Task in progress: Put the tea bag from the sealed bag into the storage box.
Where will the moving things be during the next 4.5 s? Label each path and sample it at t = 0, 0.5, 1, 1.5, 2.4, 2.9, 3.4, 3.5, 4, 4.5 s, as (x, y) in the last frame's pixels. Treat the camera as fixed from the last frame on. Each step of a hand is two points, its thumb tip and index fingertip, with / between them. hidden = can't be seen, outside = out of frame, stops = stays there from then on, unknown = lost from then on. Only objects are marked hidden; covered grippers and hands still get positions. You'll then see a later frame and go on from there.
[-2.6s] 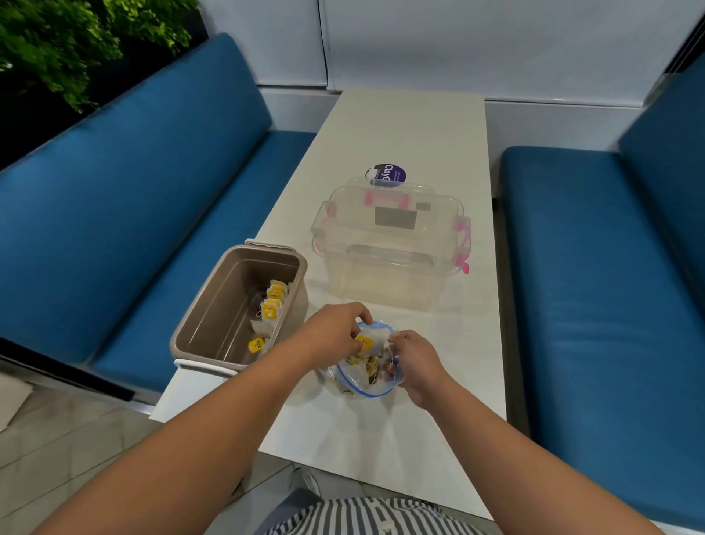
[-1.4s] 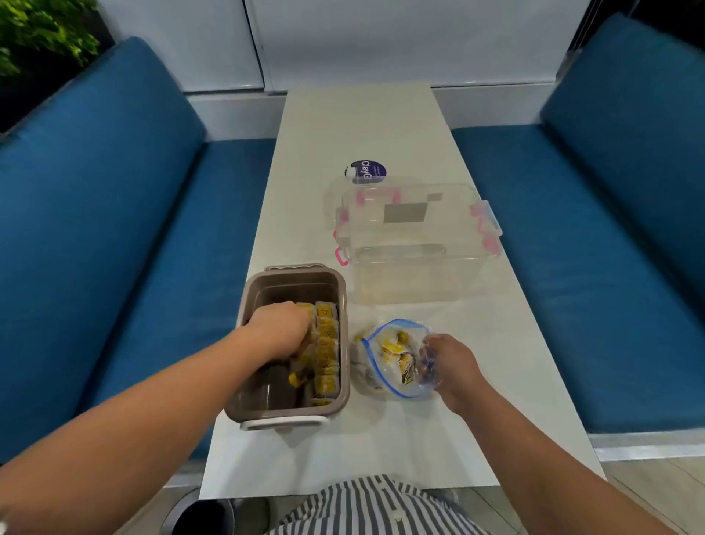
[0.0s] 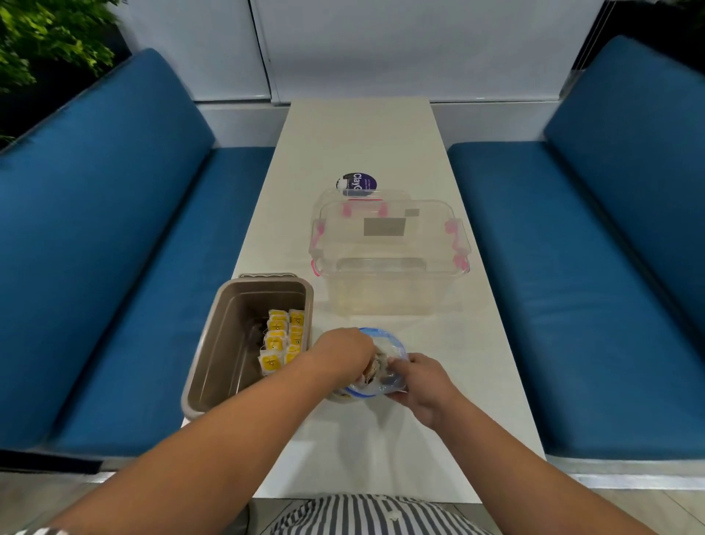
clear zip bag with blue seal: (374, 367) (368, 365) (365, 363) (358, 357) (359, 358) (357, 357) (361, 365) (369, 370) (381, 370) (370, 373)
tea bag with yellow tag: hidden (371, 346) (368, 339) (329, 296) (264, 375) (266, 373) (271, 361) stops
left hand: (359, 375)/(358, 367) (369, 338)/(371, 338) (359, 330)/(376, 325) (319, 289)/(327, 287) (264, 356)/(267, 358) (267, 352)/(271, 353) (363, 331)/(367, 329) (368, 350)/(374, 350) (369, 379)/(369, 375) (378, 343)/(381, 338)
right hand: (389, 368)/(387, 364) (396, 361)/(389, 353) (395, 359)/(389, 350) (388, 354)/(383, 349) (389, 353)/(382, 349) (387, 355)/(381, 351) (394, 340)/(386, 353) (396, 343)/(389, 353) (402, 348)/(391, 358) (404, 345)/(396, 356)

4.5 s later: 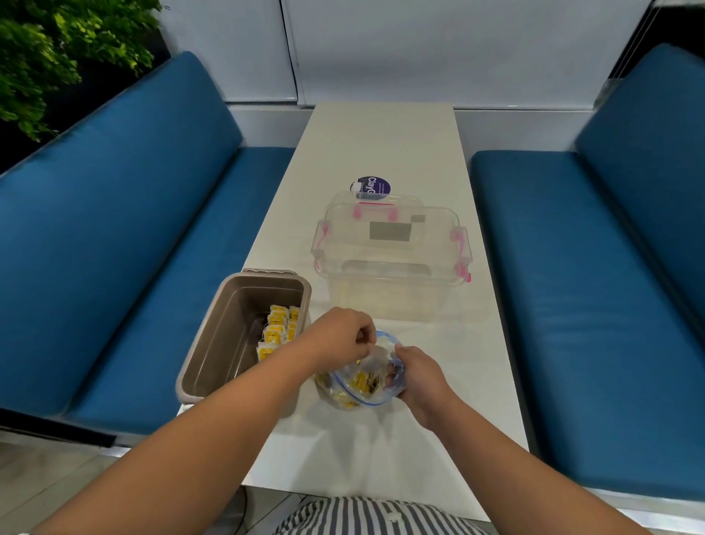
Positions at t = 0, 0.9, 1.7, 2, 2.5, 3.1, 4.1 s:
clear zip bag with blue seal: (361, 375) (358, 371) (349, 366) stops
tea bag with yellow tag: (368, 353) (370, 330) (251, 366) (257, 374) (261, 373) hidden hidden
left hand: (369, 346)/(372, 341) (357, 318)/(374, 317) (247, 366)/(256, 359) (253, 376)/(255, 371) (266, 370)/(265, 361) (269, 366)/(269, 352) (264, 370)/(272, 335)
right hand: (398, 350)/(389, 361) (396, 348)/(389, 360) (384, 348)/(375, 355) (384, 349)/(378, 355) (384, 351)/(377, 360) (384, 356)/(378, 362) (381, 357)/(373, 364)

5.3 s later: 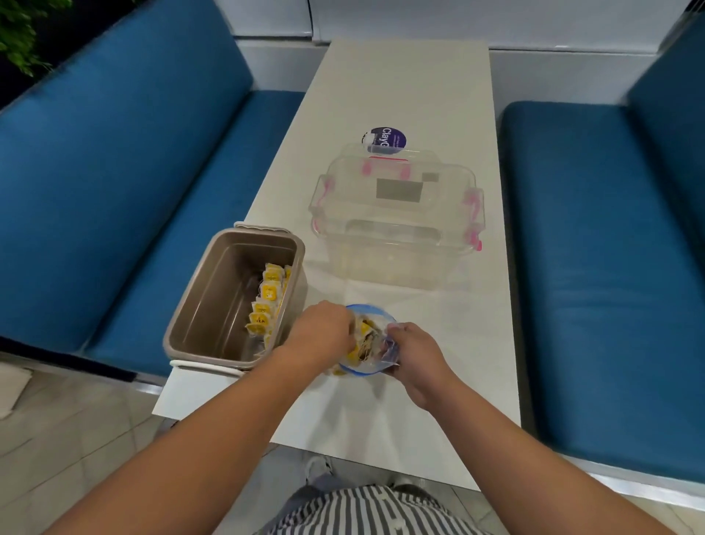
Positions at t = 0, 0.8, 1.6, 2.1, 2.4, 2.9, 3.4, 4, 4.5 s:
clear zip bag with blue seal: (366, 343) (366, 343) (341, 333) (341, 335) (344, 337) (337, 337) (345, 337) stops
tea bag with yellow tag: hidden (365, 320) (226, 319) (240, 332) (242, 336) (228, 334) hidden hidden hidden
left hand: (349, 330)/(345, 329) (358, 324)/(365, 303) (239, 312)/(240, 308) (252, 315)/(254, 321) (251, 324)/(255, 325) (295, 273)/(295, 277) (339, 311)/(336, 309) (348, 300)/(358, 300) (352, 312)/(358, 313)
right hand: (389, 332)/(382, 337) (394, 329)/(382, 332) (382, 323)/(371, 328) (375, 331)/(365, 331) (375, 337)/(367, 334) (371, 332)/(359, 334) (376, 323)/(363, 324) (383, 322)/(371, 325) (383, 323)/(372, 327)

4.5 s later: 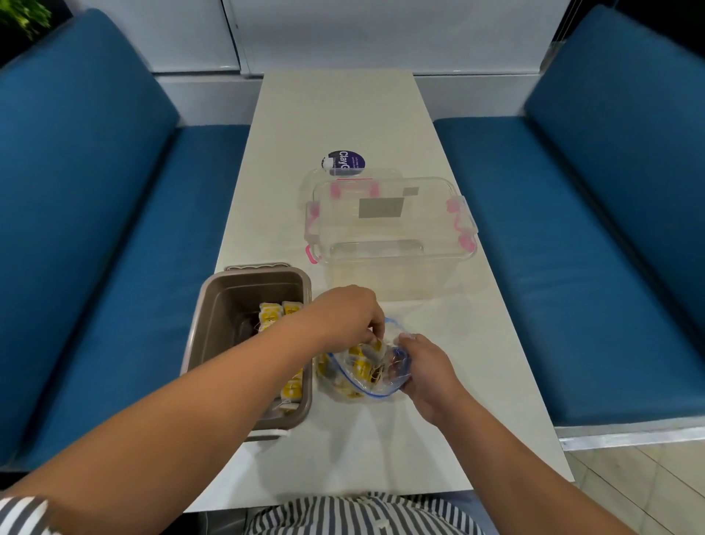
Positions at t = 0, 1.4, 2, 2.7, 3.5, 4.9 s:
clear zip bag with blue seal: (365, 364) (362, 361) (361, 362) (366, 376) (368, 379) (357, 367)
tea bag with yellow tag: (374, 342) (262, 396) (257, 388) stops
left hand: (376, 335)/(380, 335) (259, 373)/(261, 377) (281, 343)/(278, 340) (358, 360)/(364, 364) (361, 374)/(361, 365) (315, 299)/(313, 296)

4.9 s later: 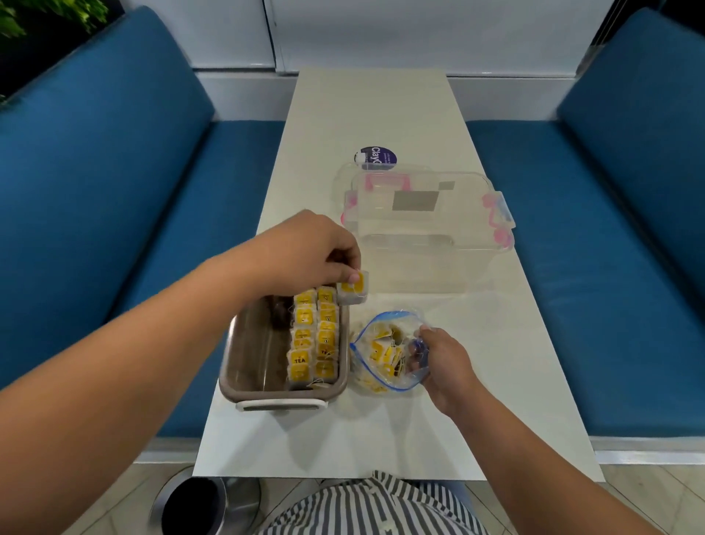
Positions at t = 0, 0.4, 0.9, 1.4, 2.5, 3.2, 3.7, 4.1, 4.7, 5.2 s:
clear zip bag with blue seal: (388, 352) (387, 350) (390, 350) (387, 351) (393, 364) (392, 363) (390, 364) (392, 365) (395, 368) (391, 362)
tea bag with yellow tag: (352, 286) (295, 364) (298, 379) stops
left hand: (359, 277)/(357, 274) (290, 355)/(294, 352) (294, 358)/(298, 362) (307, 347)/(306, 344) (381, 337)/(387, 343) (388, 326)/(395, 334) (396, 328)/(420, 333) (394, 333)/(407, 339) (403, 355)/(400, 351) (428, 334)/(412, 335)
right hand: (421, 333)/(411, 336) (417, 329)/(411, 333) (417, 331)/(412, 335) (414, 334)/(411, 337) (427, 343)/(421, 351) (429, 341)/(419, 347) (426, 335)/(414, 344) (426, 342)/(410, 343) (432, 346)/(414, 344) (430, 339)/(413, 342)

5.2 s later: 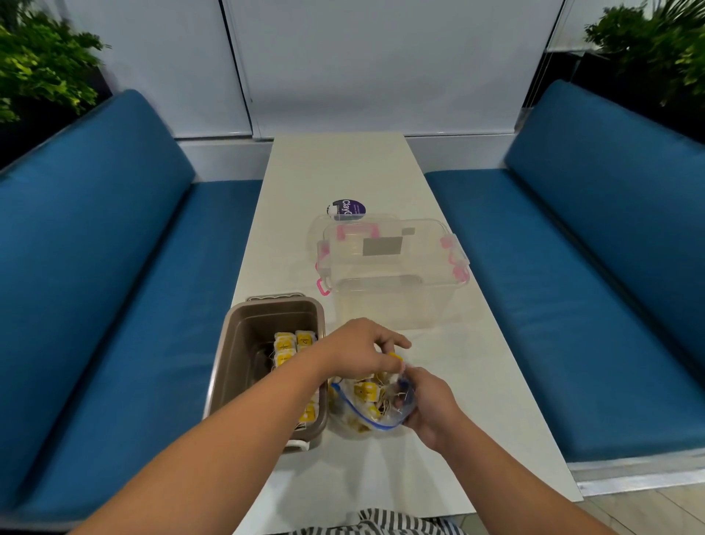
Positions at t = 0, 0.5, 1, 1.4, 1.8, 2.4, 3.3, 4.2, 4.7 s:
clear zip bag with blue seal: (371, 399) (371, 390) (371, 386) (370, 388) (370, 388) (370, 388) (413, 395) (393, 401) (394, 400)
tea bag with yellow tag: (394, 363) (345, 303) (285, 316) (258, 343) (257, 354) (263, 351) stops
tea bag with yellow tag: hidden hidden hidden hidden hidden hidden hidden (398, 396) (402, 376)
left hand: (401, 366)/(386, 368) (355, 300)/(357, 282) (288, 311)/(282, 310) (263, 330)/(267, 331) (254, 328)/(257, 338) (262, 337)/(263, 335) (389, 392)/(387, 346) (370, 384)/(381, 369) (368, 346)/(370, 316)
right hand: (406, 372)/(391, 377) (400, 369)/(391, 373) (395, 367)/(389, 369) (393, 368)/(390, 370) (394, 367)/(387, 369) (394, 368)/(391, 370) (422, 386)/(429, 362) (398, 389)/(396, 396) (408, 369)/(402, 369)

